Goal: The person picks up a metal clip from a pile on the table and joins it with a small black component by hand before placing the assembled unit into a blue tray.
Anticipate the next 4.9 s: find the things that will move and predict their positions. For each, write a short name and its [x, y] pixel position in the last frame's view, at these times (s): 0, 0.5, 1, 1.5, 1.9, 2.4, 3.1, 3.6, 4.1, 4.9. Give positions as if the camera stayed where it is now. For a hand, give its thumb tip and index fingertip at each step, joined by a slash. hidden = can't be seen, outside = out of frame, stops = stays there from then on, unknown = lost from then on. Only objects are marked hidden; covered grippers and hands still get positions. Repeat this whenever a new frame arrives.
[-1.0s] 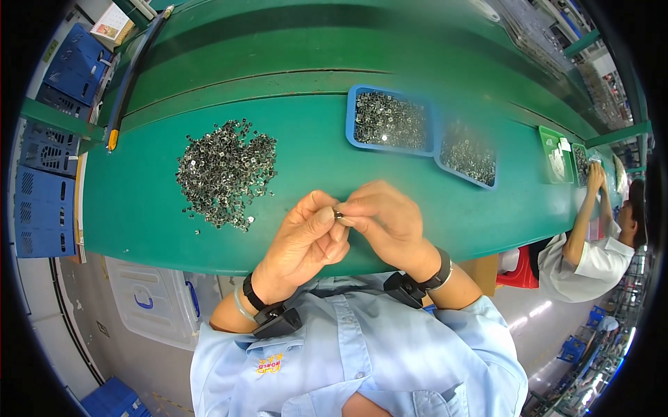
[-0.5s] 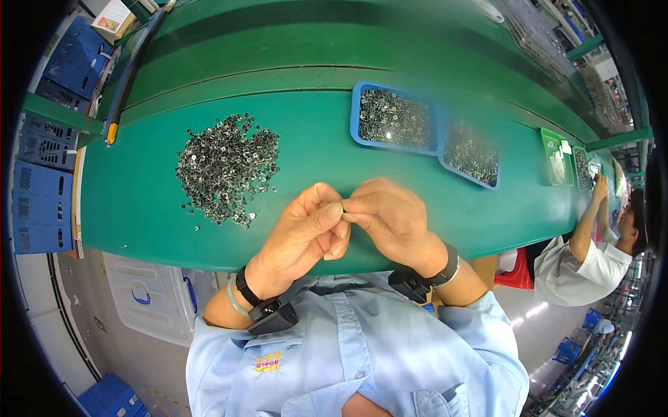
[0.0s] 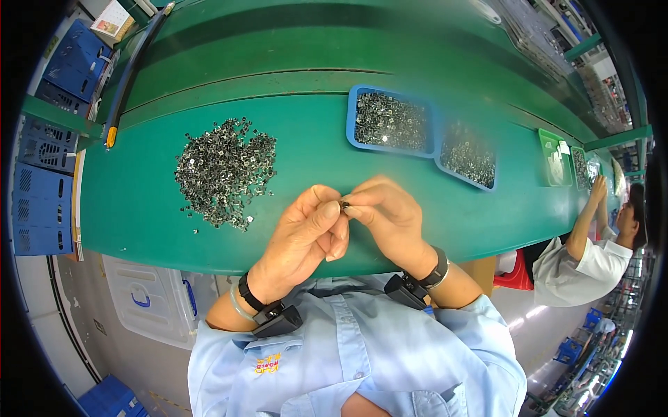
small black and silver metal clip: hidden hidden hidden [300, 205] [330, 202] [333, 207] [337, 212] [341, 209] [341, 220] [339, 213]
left hand: [328, 202]/[339, 205] [326, 200]/[335, 202] [297, 217]/[306, 218] [290, 202]/[301, 201] [318, 201]/[332, 204] [324, 205]/[335, 208] [323, 208]/[329, 216] [324, 203]/[332, 211] stops
right hand: [346, 213]/[349, 203] [364, 184]/[364, 176] [298, 168]/[295, 156] [311, 207]/[306, 195] [341, 208]/[338, 197] [342, 212]/[341, 200] [342, 220]/[343, 208] [347, 214]/[348, 203] [346, 223]/[349, 215] [343, 217]/[346, 208]

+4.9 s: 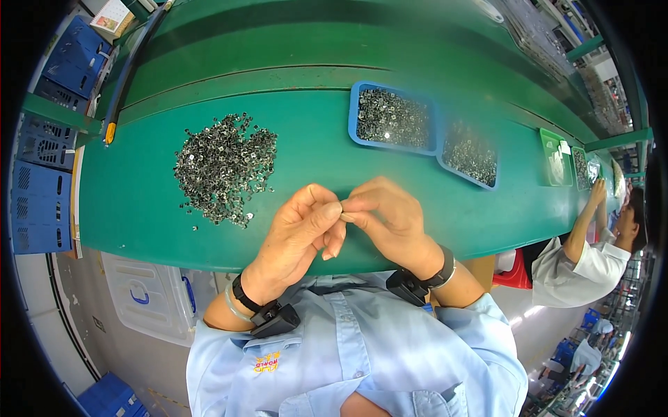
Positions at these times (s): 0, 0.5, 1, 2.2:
left hand: [328, 201]/[336, 207] [327, 197]/[338, 198] [304, 204]/[316, 197] [311, 193]/[325, 196]
right hand: [345, 215]/[348, 205] [371, 173]/[373, 165] [301, 126]/[287, 121] [331, 202]/[326, 190]

